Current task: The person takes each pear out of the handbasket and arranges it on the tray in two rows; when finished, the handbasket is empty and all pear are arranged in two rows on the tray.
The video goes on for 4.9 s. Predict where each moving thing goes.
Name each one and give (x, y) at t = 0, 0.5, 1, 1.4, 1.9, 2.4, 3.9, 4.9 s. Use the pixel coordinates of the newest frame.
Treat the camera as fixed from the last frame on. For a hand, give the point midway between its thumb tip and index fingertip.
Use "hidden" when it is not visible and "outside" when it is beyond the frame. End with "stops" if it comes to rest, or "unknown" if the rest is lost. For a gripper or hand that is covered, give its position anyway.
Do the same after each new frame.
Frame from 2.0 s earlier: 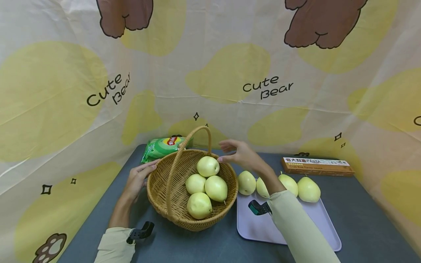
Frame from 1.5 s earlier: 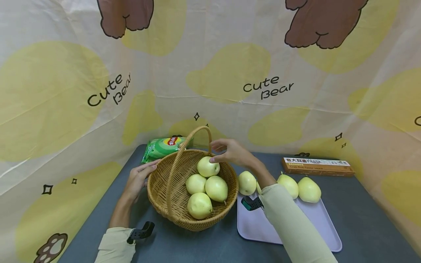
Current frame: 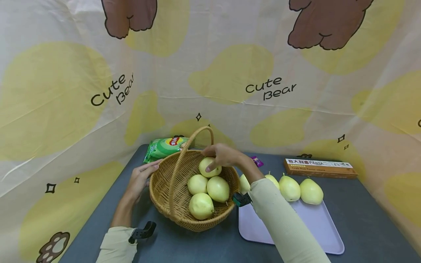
pale yellow pear: (210, 167) (208, 168) (207, 171) (206, 172) (206, 173) (205, 169) (235, 166) (256, 183)
right hand: (201, 162) (203, 167) (201, 170) (199, 172) (199, 172) (200, 168) (234, 164) (254, 180)

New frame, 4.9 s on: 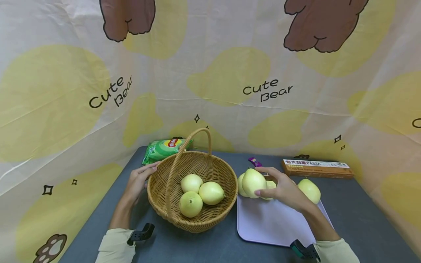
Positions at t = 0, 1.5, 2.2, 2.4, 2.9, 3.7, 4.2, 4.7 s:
pale yellow pear: (254, 183) (253, 212) (253, 215) (254, 215) (251, 217) (250, 218) (253, 218) (249, 219)
right hand: (252, 181) (250, 207) (253, 211) (254, 211) (252, 213) (250, 213) (254, 212) (250, 214)

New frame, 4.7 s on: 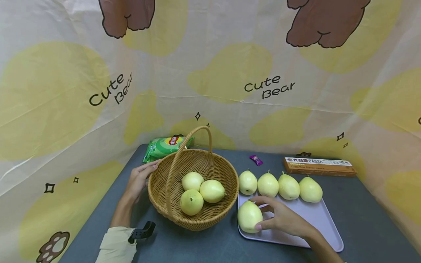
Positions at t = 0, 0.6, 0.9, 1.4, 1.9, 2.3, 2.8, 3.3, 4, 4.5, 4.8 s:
right hand: (251, 212) (254, 212) (255, 209) (253, 199) (247, 189) (235, 180) (218, 167) (207, 157) (195, 154) (188, 154) (187, 157)

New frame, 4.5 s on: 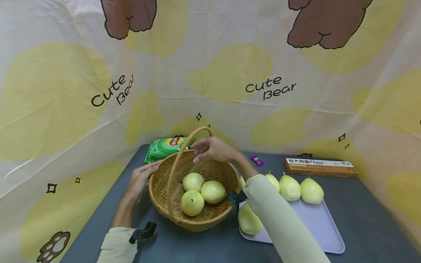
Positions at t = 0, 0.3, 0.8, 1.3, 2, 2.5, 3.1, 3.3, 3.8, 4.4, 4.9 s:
pale yellow pear: (193, 183) (193, 183) (193, 183) (193, 183) (192, 183) (192, 183) (192, 178) (191, 176) (192, 172) (198, 173) (203, 174)
right hand: (189, 155) (188, 158) (189, 165) (187, 172) (187, 179) (187, 181) (187, 175) (187, 172) (187, 169) (193, 170) (199, 170)

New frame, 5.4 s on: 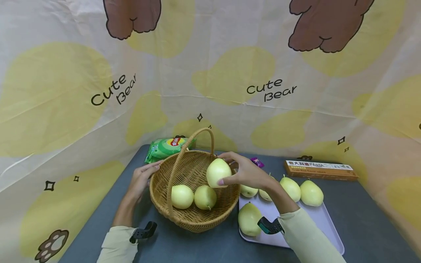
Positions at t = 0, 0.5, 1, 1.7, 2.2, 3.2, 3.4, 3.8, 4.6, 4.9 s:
pale yellow pear: (218, 174) (233, 177) (248, 181) (265, 193) (277, 204) (277, 220) (277, 221) (278, 224) stops
right hand: (215, 170) (230, 173) (246, 176) (264, 189) (274, 198) (275, 215) (274, 216) (275, 218) (280, 219) (283, 215)

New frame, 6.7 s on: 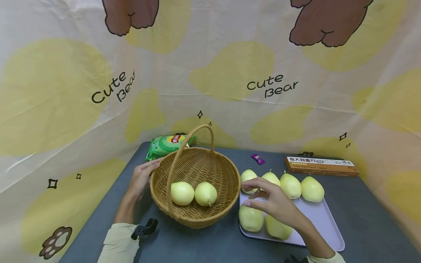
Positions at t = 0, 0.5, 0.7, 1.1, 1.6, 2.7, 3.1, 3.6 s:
right hand: (241, 195) (228, 184) (223, 178) (213, 165) (199, 158) (184, 158) (180, 164) (178, 171)

